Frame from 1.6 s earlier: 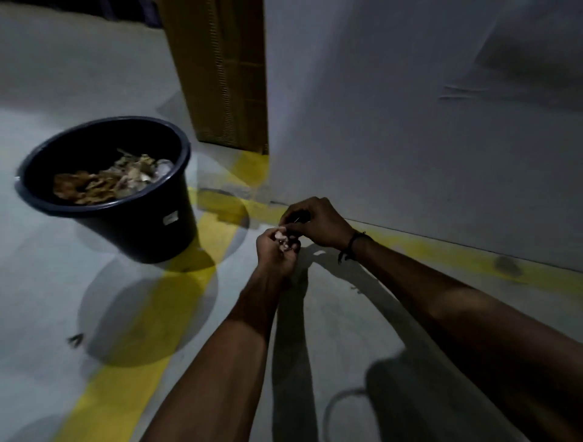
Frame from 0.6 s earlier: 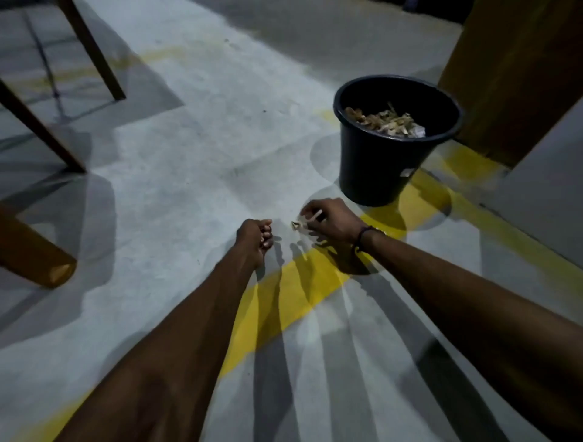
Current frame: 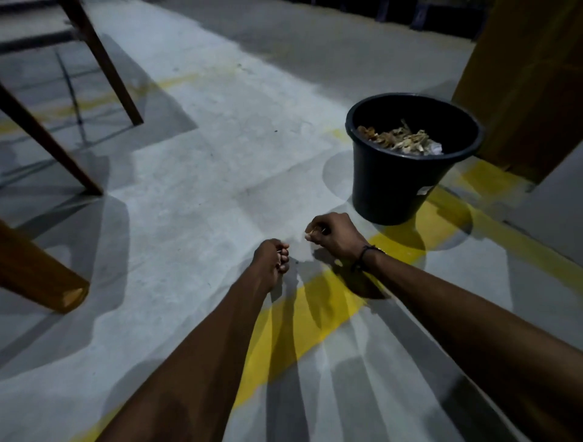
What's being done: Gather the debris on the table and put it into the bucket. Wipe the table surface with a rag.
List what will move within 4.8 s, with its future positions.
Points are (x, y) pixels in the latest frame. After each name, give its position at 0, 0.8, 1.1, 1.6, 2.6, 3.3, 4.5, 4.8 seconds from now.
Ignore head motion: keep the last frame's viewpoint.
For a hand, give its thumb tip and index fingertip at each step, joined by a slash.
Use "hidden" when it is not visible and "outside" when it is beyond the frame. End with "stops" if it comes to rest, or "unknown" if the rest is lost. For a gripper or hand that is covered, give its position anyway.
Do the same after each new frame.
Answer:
handful of pale debris scraps: (279, 259) (385, 120) (409, 126) hidden hidden hidden hidden hidden
left hand: (281, 247)/(286, 248) (396, 83)/(404, 106) (401, 63)/(381, 111) (380, 81)/(395, 94) unknown
right hand: (310, 237)/(311, 236) (456, 87)/(447, 86) (459, 107)/(444, 106) (460, 108)/(452, 102) unknown

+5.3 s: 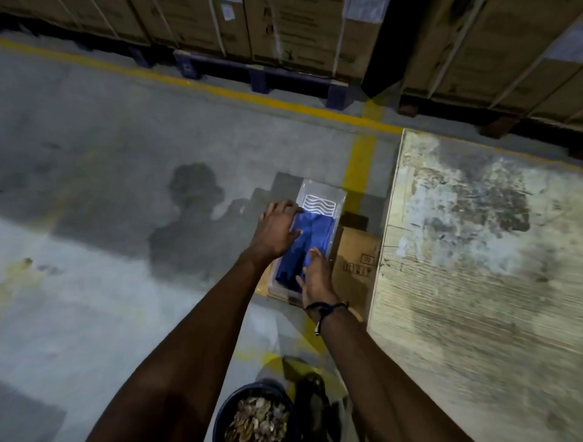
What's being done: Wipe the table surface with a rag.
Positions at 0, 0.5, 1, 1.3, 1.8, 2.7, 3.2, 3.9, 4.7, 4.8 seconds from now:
blue rag: (305, 246) (307, 245) (304, 229) (311, 211) outside hidden hidden outside outside outside
left hand: (299, 233)/(300, 212) (303, 230)/(304, 215) (292, 232)/(297, 221) (291, 215)/(301, 193) unknown
right hand: (309, 249)/(310, 246) (307, 258)/(320, 251) (307, 228)/(319, 207) (324, 210)/(329, 181) unknown

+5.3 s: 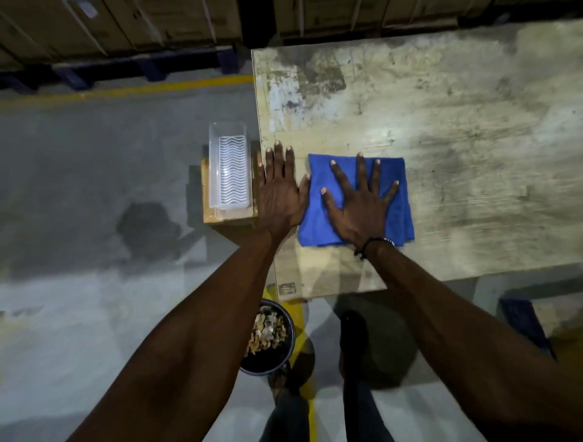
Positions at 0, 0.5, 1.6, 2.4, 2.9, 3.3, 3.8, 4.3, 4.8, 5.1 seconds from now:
blue rag: (356, 200) (344, 127) (340, 69) (344, 109) (350, 107) (332, 100) (337, 100) (344, 108) (347, 119) (367, 93)
left hand: (304, 176)/(286, 151) (292, 98)/(273, 80) (286, 93)/(277, 76) (286, 94)/(278, 76) (287, 91)/(279, 77) (286, 94)/(279, 79) (287, 93)/(279, 76) (289, 93)/(280, 75) (292, 94)/(281, 75) (293, 92)/(283, 74)
right hand: (327, 192)/(339, 164) (316, 118)/(325, 93) (314, 57)/(323, 40) (316, 104)/(321, 79) (324, 103)/(328, 77) (305, 99)/(309, 74) (309, 97)/(315, 71) (312, 106)/(321, 77) (314, 118)/(324, 88) (333, 86)/(348, 63)

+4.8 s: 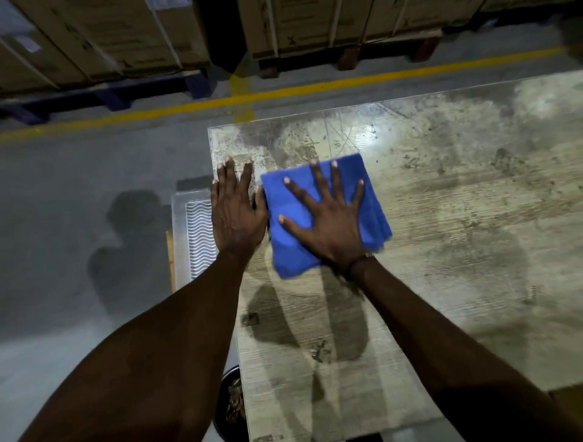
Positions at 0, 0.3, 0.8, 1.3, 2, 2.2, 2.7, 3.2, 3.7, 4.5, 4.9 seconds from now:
blue rag: (324, 215) (347, 176) (357, 200) (363, 250) (344, 350) (395, 363) (407, 372) (418, 376) (467, 378) (445, 332) (467, 250)
left hand: (258, 187)/(244, 162) (259, 185)/(246, 161) (261, 188)/(249, 165) (266, 271)/(257, 241) (270, 305)/(260, 272) (270, 303)/(260, 272) (271, 305)/(260, 272) (272, 305)/(262, 273) (286, 309)/(270, 279) (345, 273)/(323, 241) (344, 272)/(323, 241)
right hand: (285, 216)/(295, 177) (306, 172)/(323, 140) (317, 197)/(334, 163) (319, 249)/(335, 209) (300, 350)/(318, 304) (348, 353)/(369, 312) (361, 362)/(382, 320) (371, 365)/(392, 323) (420, 364)/(442, 323) (398, 329)/(416, 285) (425, 246)/(445, 210)

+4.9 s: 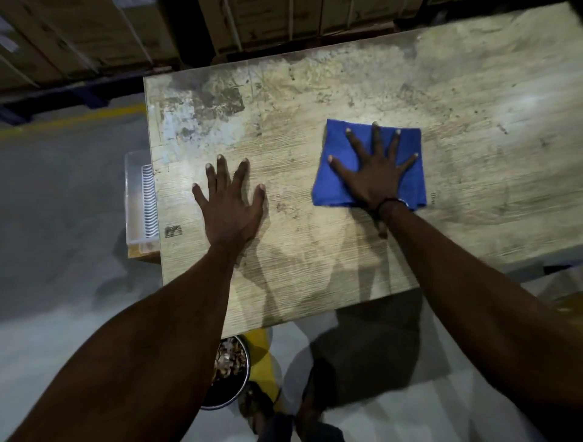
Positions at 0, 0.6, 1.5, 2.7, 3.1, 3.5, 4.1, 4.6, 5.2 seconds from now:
blue rag: (371, 165) (357, 140) (332, 124) (296, 81) (320, 69) (323, 76) (323, 77) (328, 82) (308, 106)
left hand: (258, 186)/(241, 162) (258, 186)/(240, 160) (245, 110)/(234, 91) (244, 113)/(231, 89) (244, 108)/(231, 86) (245, 108)/(231, 86) stops
right hand: (332, 162)/(352, 132) (319, 136)/(338, 107) (298, 132)/(303, 100) (263, 79)/(277, 56) (285, 66)/(304, 43) (286, 81)/(305, 50) (286, 79)/(304, 53) (292, 87)/(308, 58) (276, 110)/(281, 83)

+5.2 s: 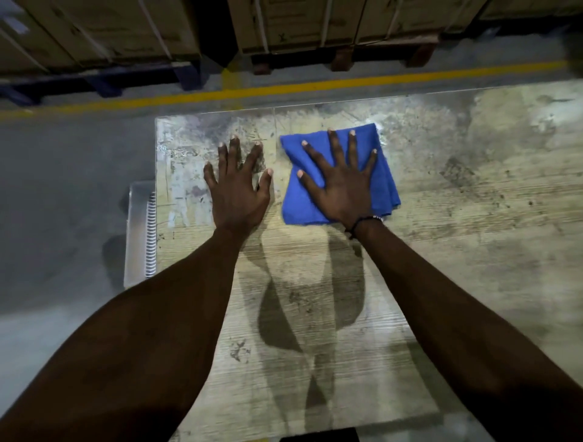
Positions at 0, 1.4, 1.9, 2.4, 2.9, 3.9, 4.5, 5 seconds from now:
blue rag: (338, 175) (401, 290) (400, 289) (442, 322) (485, 350) (425, 323) (416, 310) (413, 227)
left hand: (266, 171)/(254, 145) (291, 312)/(280, 278) (286, 314)/(279, 280) (289, 314)/(281, 280) (321, 323)/(313, 288) (334, 266)/(323, 236) (335, 267)/(324, 236) (320, 171)/(303, 147)
right hand: (301, 176)/(310, 143) (361, 282)/(380, 247) (359, 283)/(381, 247) (401, 311)/(422, 273) (442, 338)/(462, 300) (383, 322)/(397, 279) (376, 311)/(385, 270) (376, 223)/(392, 188)

